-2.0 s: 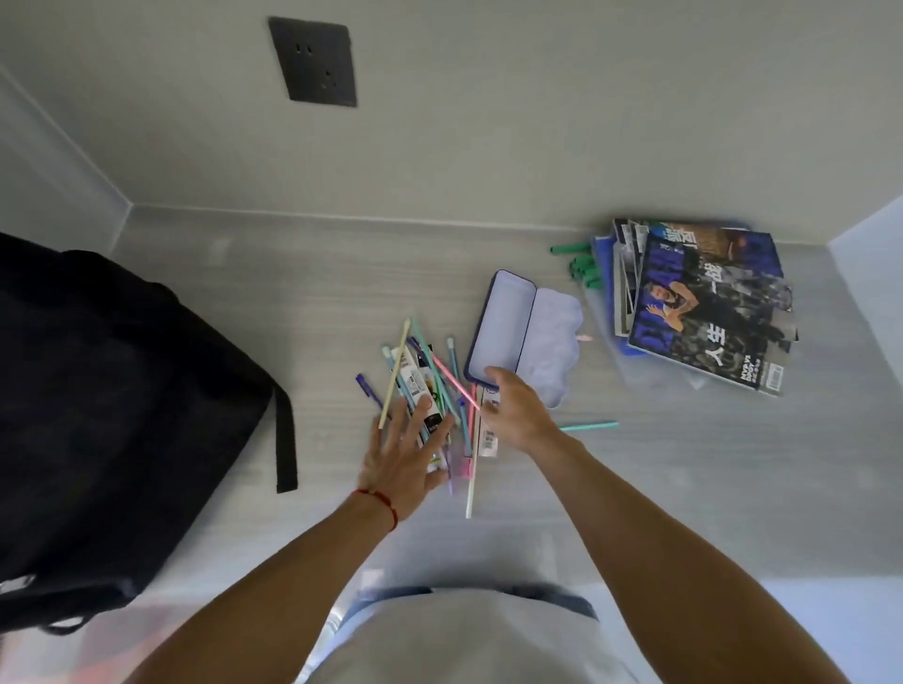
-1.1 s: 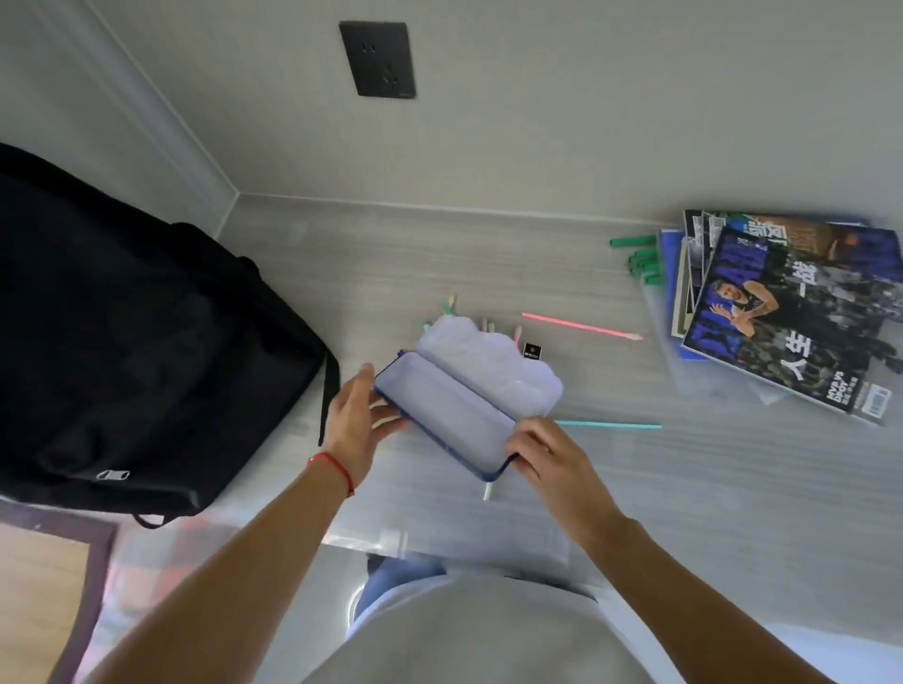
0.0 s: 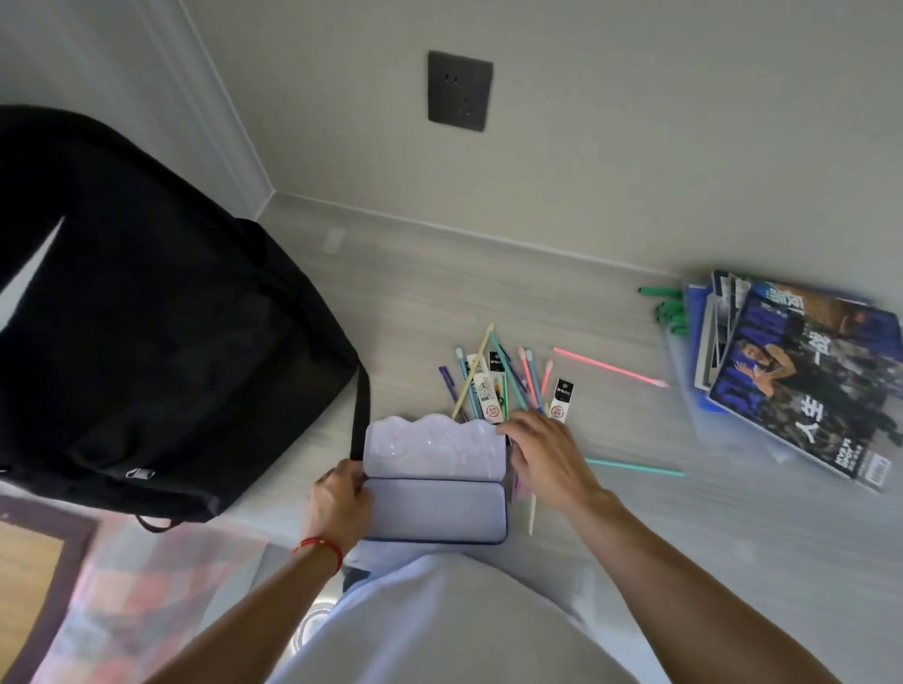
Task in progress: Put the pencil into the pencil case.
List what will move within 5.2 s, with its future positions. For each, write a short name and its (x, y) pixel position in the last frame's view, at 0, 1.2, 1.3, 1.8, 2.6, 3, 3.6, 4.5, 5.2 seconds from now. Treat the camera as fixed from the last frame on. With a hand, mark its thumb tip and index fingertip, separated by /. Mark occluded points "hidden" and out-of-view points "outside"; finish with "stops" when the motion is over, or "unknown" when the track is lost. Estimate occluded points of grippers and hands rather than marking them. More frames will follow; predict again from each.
lavender pencil case: (435, 479) (412, 462) (418, 464) (409, 473) (407, 472) (408, 471) (408, 471) (414, 470) (420, 470)
yellow and blue pencils: (471, 374) (468, 349) (472, 352) (470, 359) (379, 509) (385, 517) (380, 518) (414, 524) (414, 524)
pink and blue pencils: (531, 381) (531, 381) (531, 381) (531, 381) (531, 381) (531, 381) (531, 381) (532, 402) (480, 435)
left hand: (357, 492)/(374, 480) (337, 470)/(343, 470) (340, 470)/(348, 467) (336, 484)/(340, 477) (340, 512)/(364, 499) (363, 511)/(366, 506) (380, 507)/(377, 504) (346, 511)/(375, 500) (353, 507)/(385, 505)
right hand: (522, 451)/(502, 433) (482, 391)/(488, 387) (488, 392)/(496, 388) (490, 394)/(499, 391) (434, 508)/(438, 506) (430, 513)/(433, 502) (421, 520)/(422, 499) (544, 441)/(559, 449) (525, 478)/(530, 481)

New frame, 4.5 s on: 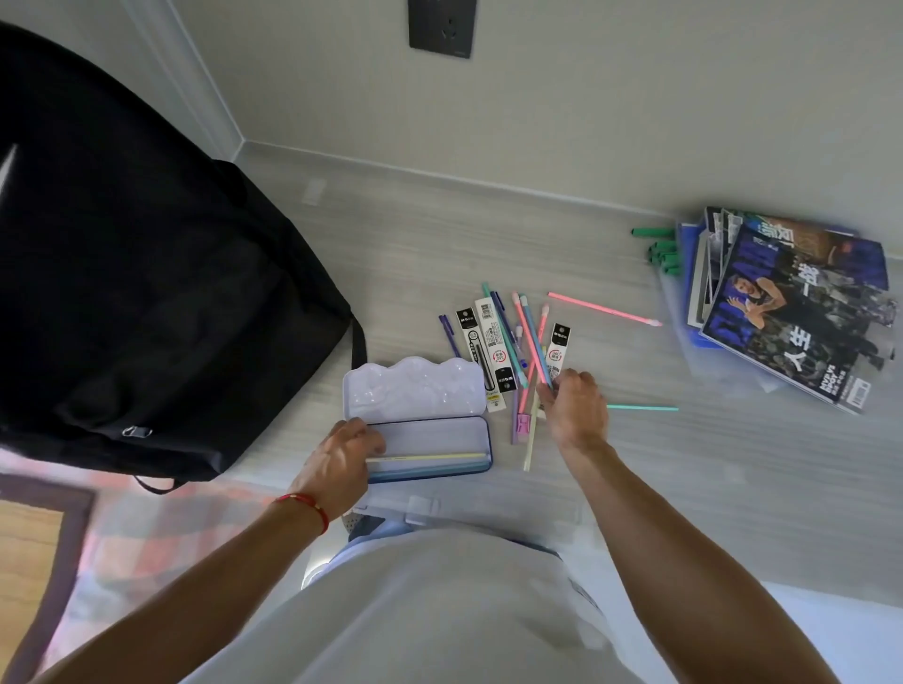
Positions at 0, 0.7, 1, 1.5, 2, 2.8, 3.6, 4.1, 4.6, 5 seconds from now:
pink and blue pencils: (533, 343) (486, 372) (400, 413) (449, 381) (436, 425) (423, 444) stops
pink and yellow pencils: (535, 388) (535, 388) (535, 388) (535, 388) (535, 388) (535, 388) (531, 381) (454, 420) (398, 405) (410, 413)
left hand: (352, 461)/(380, 450) (359, 457)/(391, 453) (413, 420)/(417, 421) (437, 398)/(432, 401) (410, 434)/(416, 432) (397, 452)/(402, 441) (382, 427)/(398, 406) (398, 343)/(393, 330) (387, 386)/(420, 412) (375, 419)/(387, 418)
right hand: (544, 384)/(558, 391) (527, 419)/(533, 422) (458, 450)/(470, 452) (438, 373)/(432, 366) (470, 422)/(471, 417) (512, 400)/(516, 397) (528, 383)/(545, 390) (477, 440)/(489, 437) (429, 421)/(445, 437) (469, 418)/(471, 419)

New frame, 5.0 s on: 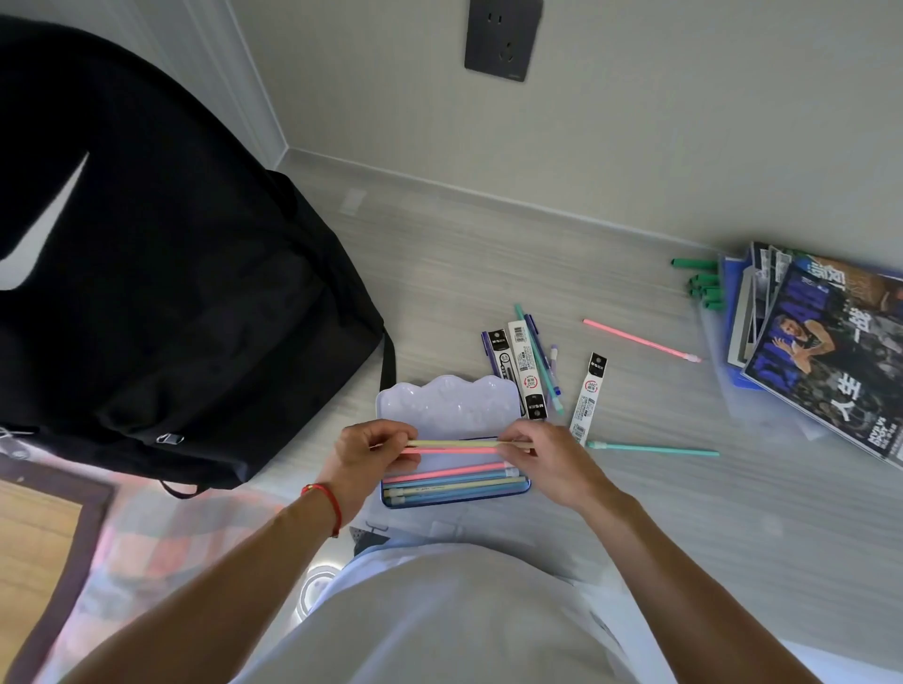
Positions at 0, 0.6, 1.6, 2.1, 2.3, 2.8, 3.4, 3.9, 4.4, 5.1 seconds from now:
pink and yellow pencils: (454, 447) (459, 451) (461, 464) stops
mint green pencil: (539, 357) (539, 357) (539, 357) (542, 357) (542, 356) (434, 386) (458, 448) (456, 448) (466, 447) (466, 447)
lilac pencil: (550, 388) (550, 388) (550, 388) (550, 388) (550, 388) (550, 388) (550, 388) (550, 388) (550, 388) (659, 414)
left hand: (403, 439)/(415, 439) (406, 464)/(411, 457) (387, 480)/(392, 477) (401, 468)/(405, 464) (400, 448)/(406, 454) (455, 408)/(459, 417) (404, 449)/(410, 457) (403, 449)/(408, 452) (413, 451)/(412, 455) (453, 429)/(456, 433)
right hand: (499, 446)/(500, 446) (502, 452)/(500, 445) (509, 460)/(506, 455) (552, 400)/(564, 415) (552, 402)/(554, 414) (460, 454)/(469, 467) (516, 449)/(518, 443) (513, 449)/(519, 442) (550, 422)/(556, 427) (628, 461)/(635, 458)

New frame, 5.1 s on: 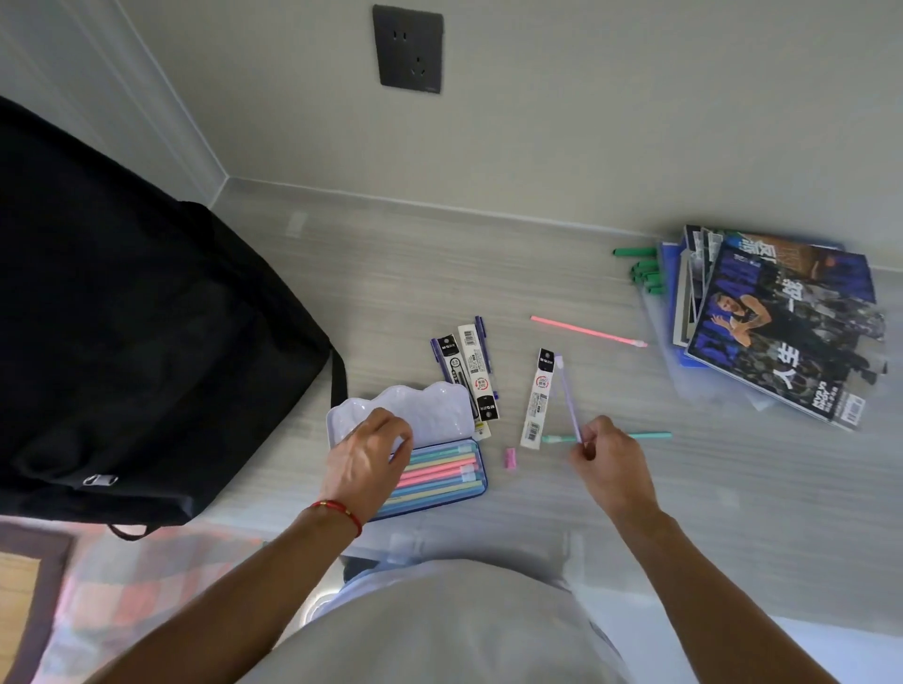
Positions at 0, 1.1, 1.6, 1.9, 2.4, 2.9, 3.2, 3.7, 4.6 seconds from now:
lilac pencil: (570, 402) hidden (400, 484) (408, 488) (408, 473) (379, 431) (415, 462) (421, 492) (421, 502)
mint green pencil: (608, 437) (466, 475) (416, 488) (419, 494) (415, 466) (395, 430) (424, 460) (427, 485) (420, 490)
left hand: (403, 439)/(406, 443) (385, 472)/(393, 484) (362, 488)/(361, 483) (367, 500)/(370, 490) (368, 484)/(374, 473) (404, 438)/(420, 441) (355, 448)/(355, 448) (359, 499)/(367, 492) (357, 502)/(360, 493)
right hand: (582, 452)/(588, 449) (387, 481)/(399, 479) (449, 472)/(460, 468) (459, 484)/(460, 470) (467, 463)/(462, 459) (433, 477)/(442, 476) (463, 477)/(477, 491) (468, 483)/(465, 470) (476, 484)/(470, 474)

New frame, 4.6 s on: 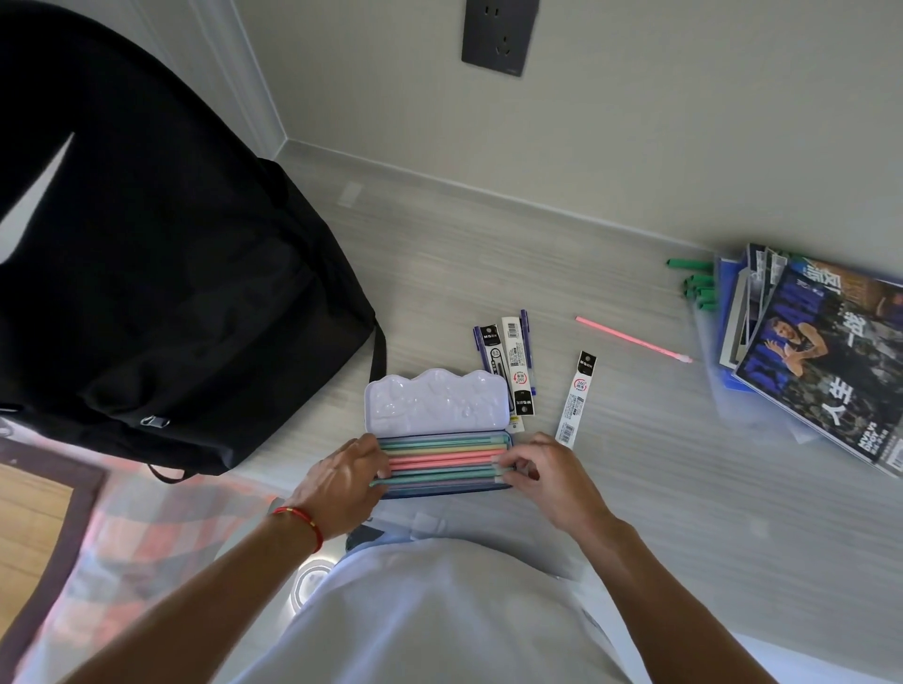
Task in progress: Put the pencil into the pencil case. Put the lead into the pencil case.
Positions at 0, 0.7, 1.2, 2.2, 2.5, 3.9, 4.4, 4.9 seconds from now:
pink pencil: (634, 338) (634, 338) (621, 342) (447, 459) stops
dark blue pens: (505, 351) (505, 351) (505, 351) hidden hidden (522, 347) (464, 335) (477, 302)
left hand: (386, 477)/(389, 468) (415, 416)/(428, 411) (392, 449)/(407, 440) (404, 460)/(410, 449) (389, 466)/(401, 460) (391, 419)/(413, 412) (378, 403)/(394, 390) (373, 390)/(384, 380)
right hand: (505, 476)/(500, 465) (622, 382)/(636, 343) (658, 374)/(662, 369) (497, 449)/(502, 442) (492, 459)/(498, 455) (524, 371)/(536, 388) (484, 356)/(496, 357) (502, 324)/(511, 323)

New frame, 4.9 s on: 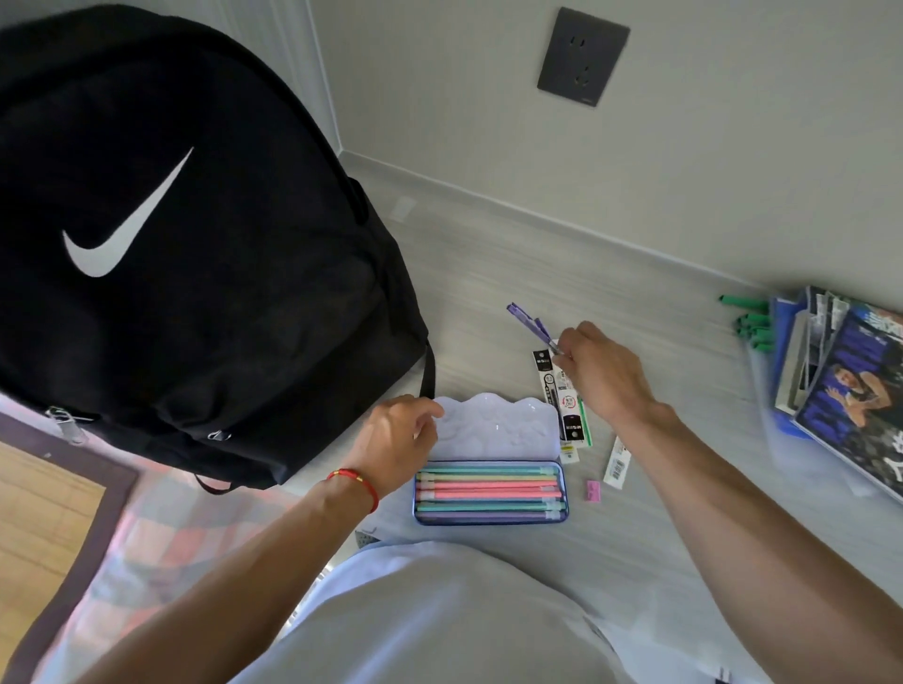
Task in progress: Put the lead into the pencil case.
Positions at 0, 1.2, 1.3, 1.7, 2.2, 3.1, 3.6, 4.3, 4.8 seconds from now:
dark blue pens: (536, 330) (487, 481) (489, 476) (502, 470) (502, 470) (502, 470) (502, 470) hidden hidden
black and white lead refill packs: (562, 402) (562, 402) (562, 402) (562, 402) (562, 402) (558, 392) (583, 401) (486, 459) (487, 484)
single white lead refill pack: (619, 458) (619, 458) (619, 458) (632, 424) (619, 426) (575, 391) (589, 406) (496, 460) (496, 486)
left hand: (429, 414)/(438, 404) (451, 472)/(456, 472) (445, 472)/(451, 472) (442, 477)/(455, 472) (442, 462)/(462, 459) (451, 430)/(476, 416) (462, 426)/(489, 413) (482, 446)/(496, 451) (445, 477)/(467, 463)
right hand: (560, 354)/(567, 353) (524, 473)/(518, 463) (526, 476)/(522, 462) (614, 438)/(642, 440) (609, 432)/(623, 433) (552, 383)/(582, 372) (585, 411)/(595, 396) (509, 470)/(502, 457) (510, 498)/(512, 472)

